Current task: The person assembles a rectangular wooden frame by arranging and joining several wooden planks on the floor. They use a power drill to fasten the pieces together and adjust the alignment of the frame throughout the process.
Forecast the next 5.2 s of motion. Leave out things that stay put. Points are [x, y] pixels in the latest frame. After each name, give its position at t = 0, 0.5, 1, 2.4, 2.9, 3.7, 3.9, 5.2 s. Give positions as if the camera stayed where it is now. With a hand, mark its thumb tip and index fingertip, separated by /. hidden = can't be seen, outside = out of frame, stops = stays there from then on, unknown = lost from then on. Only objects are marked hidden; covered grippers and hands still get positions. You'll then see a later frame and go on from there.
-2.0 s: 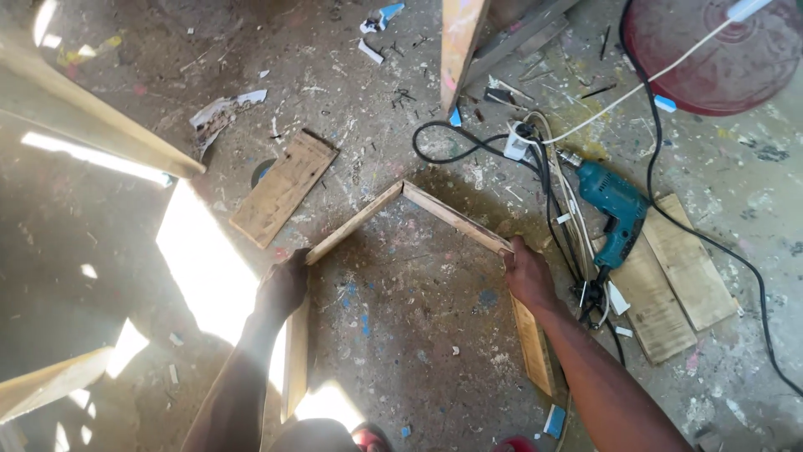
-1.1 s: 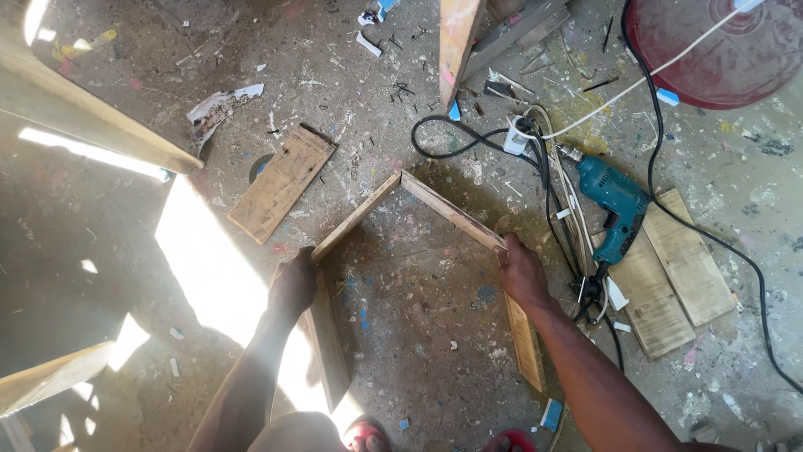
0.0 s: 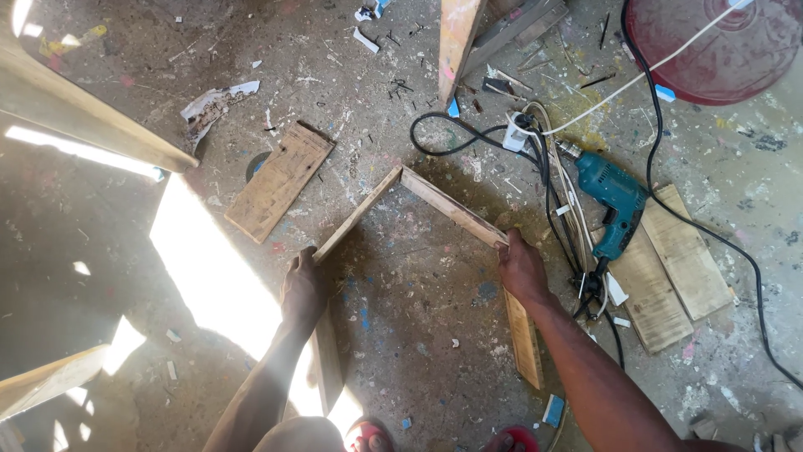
mitered wooden plank: [324, 342] [321, 336] [323, 331] [284, 331] stops
mitered wooden plank: [358, 215] [357, 211] [358, 210] [334, 215] stops
mitered wooden plank with a split edge: [453, 208] [454, 210] [456, 210] [459, 213] [460, 213] [469, 192] [461, 190] [474, 181]
mitered wooden plank: [522, 326] [525, 325] [525, 329] [527, 334] [533, 330] [536, 311] [532, 307] [538, 303]
wooden plank with dark knots: [280, 182] [280, 182] [280, 182] [280, 182] [275, 185] [216, 286] outside [369, 423]
left hand: [326, 281]/[314, 253] [313, 265]/[315, 248] [312, 268]/[302, 242] [270, 213]/[258, 205] [281, 218]/[246, 179] [172, 326]/[170, 318] [353, 441]/[374, 431] [388, 447]/[383, 426]
right hand: [501, 243]/[506, 240] [503, 246]/[505, 240] [504, 248]/[506, 239] [509, 251]/[512, 242] [513, 250]/[516, 243] [517, 238]/[528, 233] [511, 233]/[522, 226] [524, 226]/[533, 224]

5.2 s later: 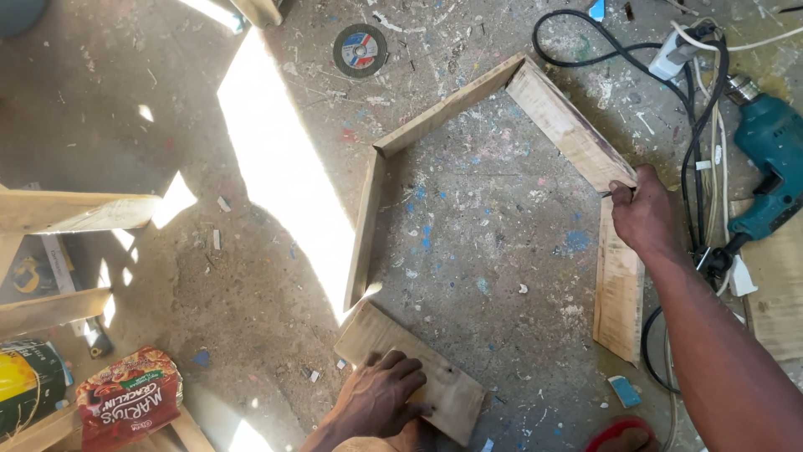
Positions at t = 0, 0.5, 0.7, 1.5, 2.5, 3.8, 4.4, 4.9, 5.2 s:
mitered wooden plank: [365, 231] [365, 231] [365, 231] [365, 231] [365, 231] [398, 246] [398, 251] [414, 255] [422, 252]
mitered wooden plank with a split edge: [570, 128] [560, 136] [560, 135] [559, 128] [564, 116] [557, 125] [545, 135] [543, 143] [544, 146]
mitered wooden plank: [619, 279] [613, 286] [615, 287] [609, 278] [606, 275] [599, 281] [590, 288] [589, 295] [587, 301]
wooden plank with dark knots: [410, 372] [410, 372] [420, 382] [414, 359] [410, 354] [482, 381] [496, 356] stops
left hand: [423, 400]/[421, 378] [411, 401]/[425, 340] [434, 377]/[432, 370] [390, 368]/[414, 347] [368, 356]/[383, 334] [423, 361]/[432, 340] [425, 348]/[434, 327] [413, 347]/[420, 324] [415, 349]/[418, 325]
right hand: [622, 188]/[633, 188] [612, 194]/[623, 191] [612, 194]/[624, 191] [610, 187]/[622, 187] [613, 184]/[624, 184] [608, 193]/[614, 191] [595, 200]/[602, 198] [590, 209]/[597, 203] [593, 212]/[594, 204]

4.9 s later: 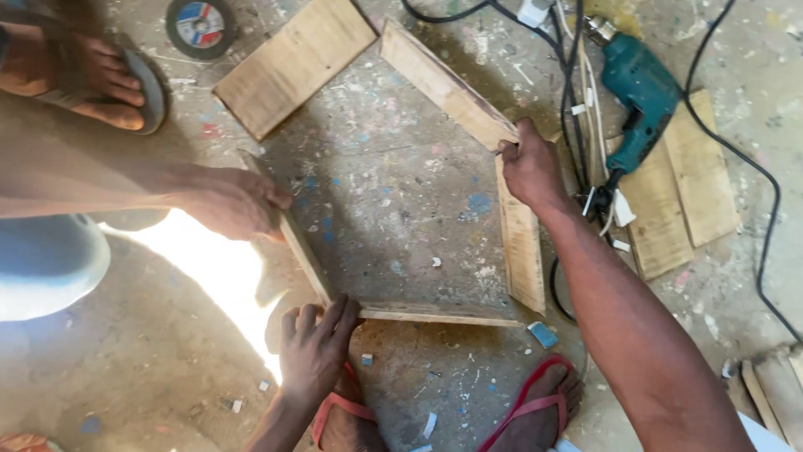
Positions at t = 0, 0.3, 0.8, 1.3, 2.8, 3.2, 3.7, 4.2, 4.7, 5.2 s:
mitered wooden plank: [291, 234] [299, 229] [293, 227] [300, 224] [299, 220] [298, 216] [297, 216] [301, 215] stops

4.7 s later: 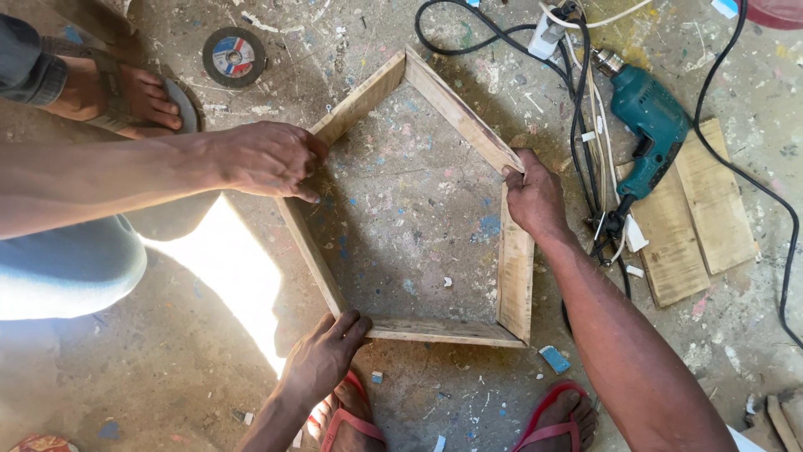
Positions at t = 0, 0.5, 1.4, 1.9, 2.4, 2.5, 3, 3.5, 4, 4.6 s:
mitered wooden plank with a split edge: [463, 113] [461, 112] [462, 117] [464, 117] [461, 120] [459, 120] [457, 123] [467, 125] [511, 119] [528, 122]
mitered wooden plank: [516, 260] [515, 260] [517, 264] [517, 264] [517, 265] [516, 266] [515, 265] [516, 268] [521, 277] [524, 277]
right hand: [514, 171]/[509, 158] [512, 170]/[509, 159] [511, 175]/[509, 163] [513, 175]/[510, 163] [513, 178]/[508, 165] [512, 178]/[507, 164] [510, 176]/[506, 165] [521, 181]/[515, 172] [548, 187]/[549, 187] [565, 195]/[567, 192]

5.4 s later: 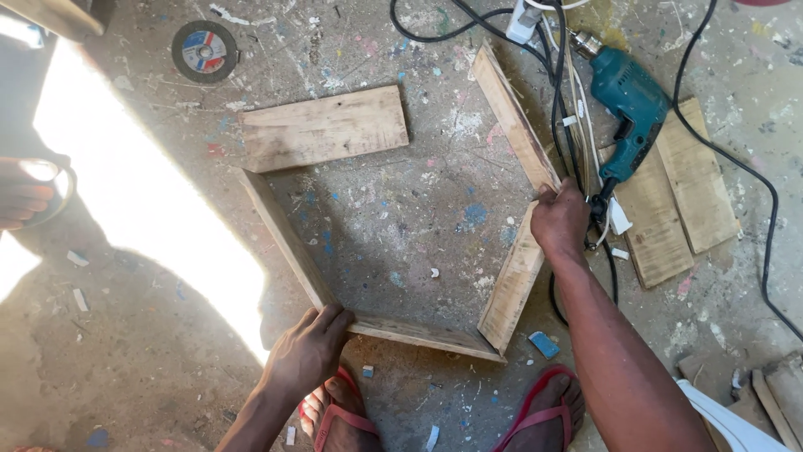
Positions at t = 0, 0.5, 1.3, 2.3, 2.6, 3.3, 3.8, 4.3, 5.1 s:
mitered wooden plank: [289, 240] [286, 239] [282, 242] [276, 227] [275, 227] [286, 229] [279, 224] [279, 226] [262, 236]
wooden plank with dark knots: [422, 336] [421, 336] [420, 336] [414, 321] [412, 320] [424, 328] [416, 320] stops
left hand: [348, 333]/[350, 315] [353, 335]/[351, 318] [344, 330]/[345, 314] [334, 319]/[339, 308] [336, 323]/[339, 310] [348, 323]/[351, 300] [336, 317]/[342, 295] [319, 320]/[341, 290] [322, 317]/[341, 293]

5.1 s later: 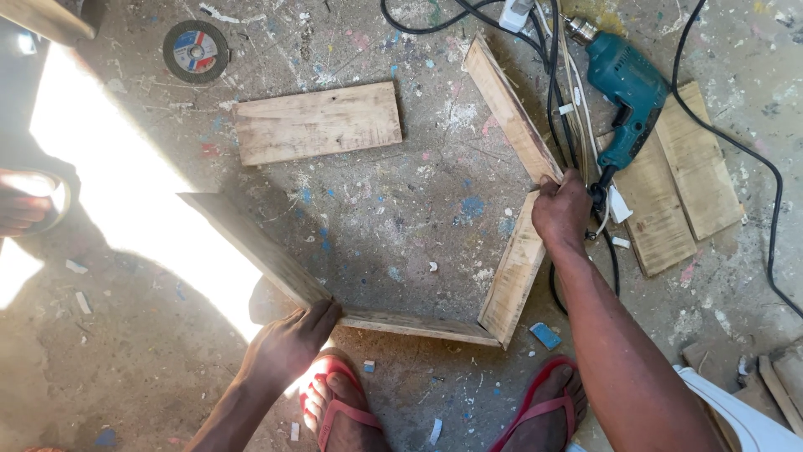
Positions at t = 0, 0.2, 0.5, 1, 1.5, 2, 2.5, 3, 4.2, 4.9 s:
mitered wooden plank: [255, 249] [255, 247] [247, 270] [235, 257] [238, 259] [239, 258] [237, 257] [238, 256] [255, 239] [277, 229]

